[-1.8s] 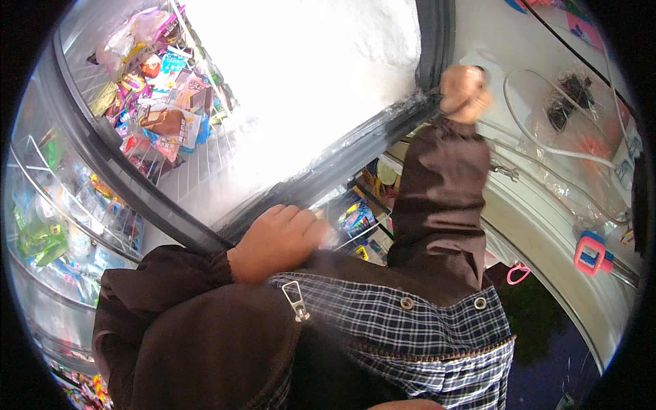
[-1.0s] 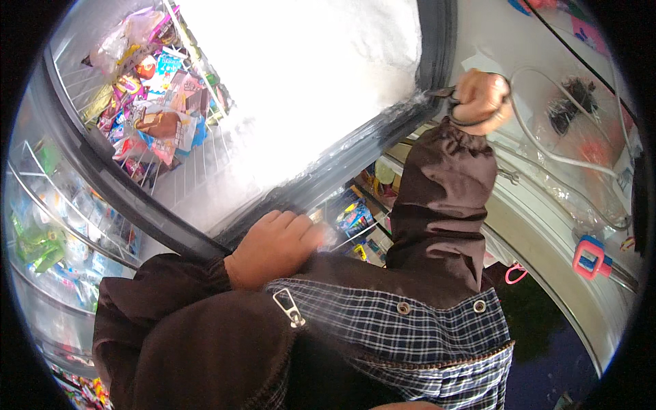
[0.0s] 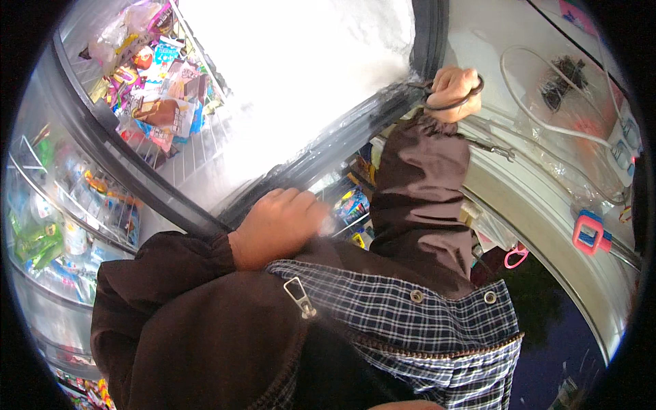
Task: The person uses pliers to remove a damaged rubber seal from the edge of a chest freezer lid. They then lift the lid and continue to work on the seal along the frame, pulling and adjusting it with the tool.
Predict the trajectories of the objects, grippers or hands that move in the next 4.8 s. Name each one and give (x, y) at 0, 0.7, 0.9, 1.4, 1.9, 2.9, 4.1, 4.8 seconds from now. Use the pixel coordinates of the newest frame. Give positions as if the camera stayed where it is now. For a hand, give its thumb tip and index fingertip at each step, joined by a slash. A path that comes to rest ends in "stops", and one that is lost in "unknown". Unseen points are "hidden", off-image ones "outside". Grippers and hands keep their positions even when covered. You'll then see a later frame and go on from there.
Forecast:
black loop-handled scissors: (428, 91) (431, 90) (451, 89) (433, 86) (431, 97) (413, 99) (417, 97) (408, 95)
right hand: (476, 73)/(460, 88) (475, 63)/(457, 83) (491, 76)/(467, 90) (469, 59)/(448, 75) (483, 78)/(458, 97) (461, 71)/(445, 92) (471, 73)/(456, 94) (454, 65)/(446, 85)

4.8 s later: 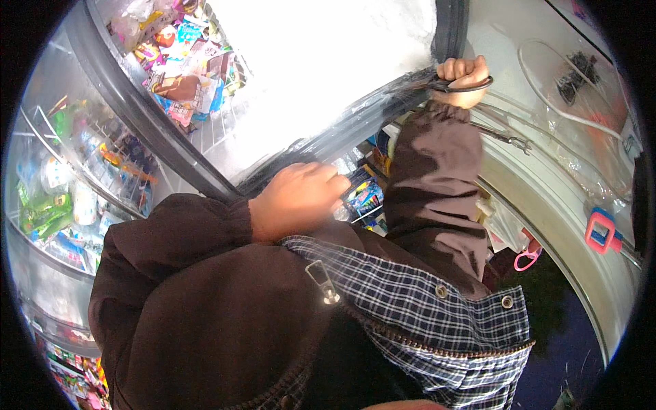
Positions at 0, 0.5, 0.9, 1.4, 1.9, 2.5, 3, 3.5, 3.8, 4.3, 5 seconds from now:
black loop-handled scissors: (439, 85) (431, 81) (446, 77) (432, 84) (427, 86) (422, 82) (442, 74) (417, 77) (442, 73) (424, 131) (409, 107)
left hand: (333, 204)/(342, 186) (334, 202)/(342, 185) (334, 202)/(342, 185) (333, 199)/(340, 183) (333, 201)/(340, 183) (333, 201)/(341, 185) (334, 199)/(339, 184) (334, 198)/(338, 182) (335, 196)/(339, 182) (356, 174)/(348, 145) (321, 172)/(327, 154)
right hand: (486, 59)/(477, 79) (475, 48)/(468, 74) (482, 47)/(473, 71) (483, 54)/(473, 73) (472, 52)/(465, 75) (465, 47)/(461, 68) (478, 45)/(473, 64) (462, 43)/(451, 52) (462, 39)/(456, 53) (479, 94)/(462, 122) (464, 73)/(442, 99)

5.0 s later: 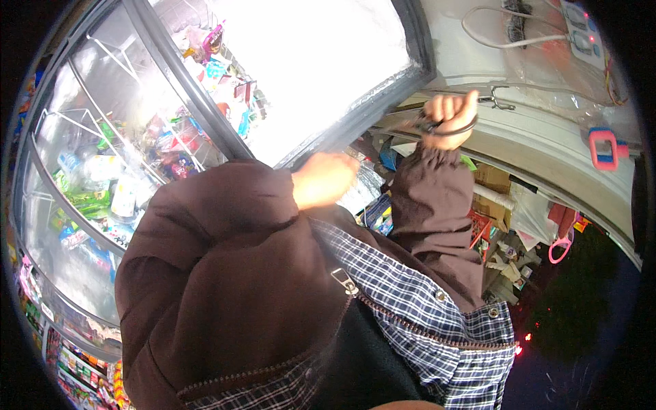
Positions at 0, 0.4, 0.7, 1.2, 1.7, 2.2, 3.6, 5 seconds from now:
black loop-handled scissors: (426, 126) (448, 105) (458, 109) (434, 110) (448, 105) (429, 110) (470, 102) (447, 100)
left hand: (349, 181)/(355, 166) (358, 209)/(360, 202) (363, 213)/(365, 206) stops
right hand: (474, 94)/(455, 118) (491, 80)/(472, 99) (491, 82)/(477, 99) (480, 75)/(468, 89) (480, 73)/(472, 93) (465, 75)/(458, 88) (508, 82)/(495, 98) (486, 71)/(481, 86)

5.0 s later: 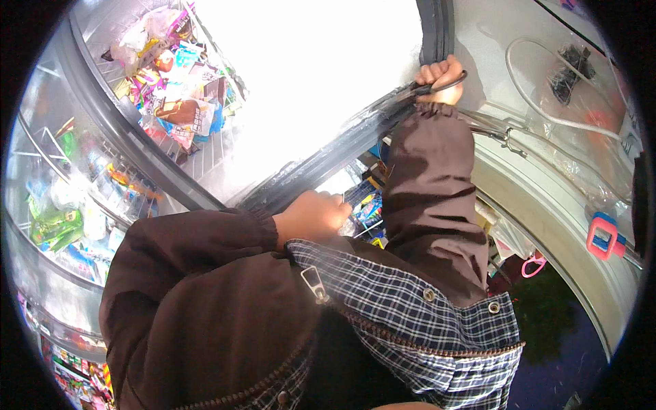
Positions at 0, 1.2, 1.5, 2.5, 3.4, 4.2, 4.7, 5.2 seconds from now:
black loop-handled scissors: (418, 90) (430, 101) (429, 101) (436, 99) (434, 110) (418, 109) (430, 113) (461, 97)
right hand: (459, 57)/(454, 73) (466, 80)/(459, 98) (461, 79)/(457, 95) (472, 73)/(463, 88) (454, 95)/(459, 108) (454, 90)/(453, 103) (446, 95)/(449, 107) (492, 84)/(486, 105)

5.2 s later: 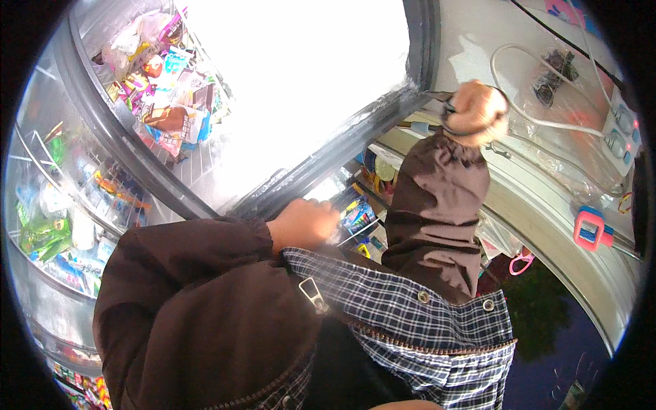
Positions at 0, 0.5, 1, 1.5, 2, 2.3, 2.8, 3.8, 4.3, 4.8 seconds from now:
black loop-handled scissors: (449, 104) (442, 89) (462, 91) (441, 90) (455, 83) (456, 83) (454, 133) (435, 78) (428, 76) (438, 66)
right hand: (480, 91)/(474, 111) (465, 71)/(460, 71) (482, 74)/(474, 93) (467, 62)/(463, 81) (462, 76)/(465, 93) (475, 70)/(471, 83) (497, 131)/(483, 146) (464, 52)/(458, 72) (456, 51)/(451, 70) (463, 45)/(457, 64)

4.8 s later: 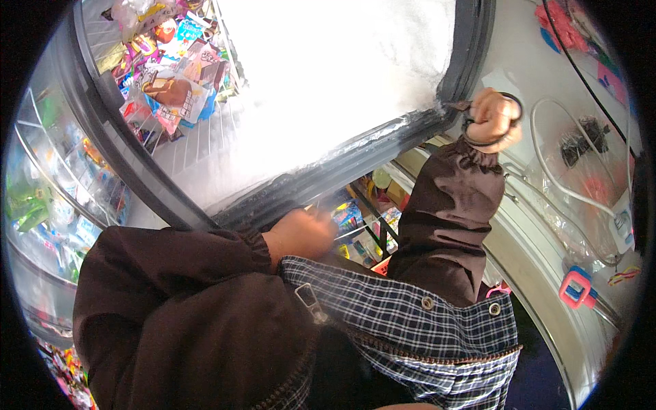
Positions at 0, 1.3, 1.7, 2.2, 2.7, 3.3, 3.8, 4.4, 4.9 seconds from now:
black loop-handled scissors: (468, 112) (463, 165) (393, 222) (355, 238) (370, 229) (462, 134) (447, 121) (470, 134) (451, 119)
left hand: (317, 237)/(320, 231) (313, 230)/(316, 222) (329, 227)/(345, 211) (371, 69)/(373, 63) (359, 70)/(359, 69) (284, 193)/(303, 183) (286, 202)/(308, 192) (276, 200)/(298, 189) (271, 200)/(294, 188)
right hand: (497, 99)/(487, 114) (504, 177)/(482, 182) (438, 212)/(411, 219) (390, 224)/(369, 235) (411, 216)/(387, 225) (492, 147)/(470, 147) (487, 137)/(468, 144) (496, 147)/(476, 151) (492, 134)/(472, 136)

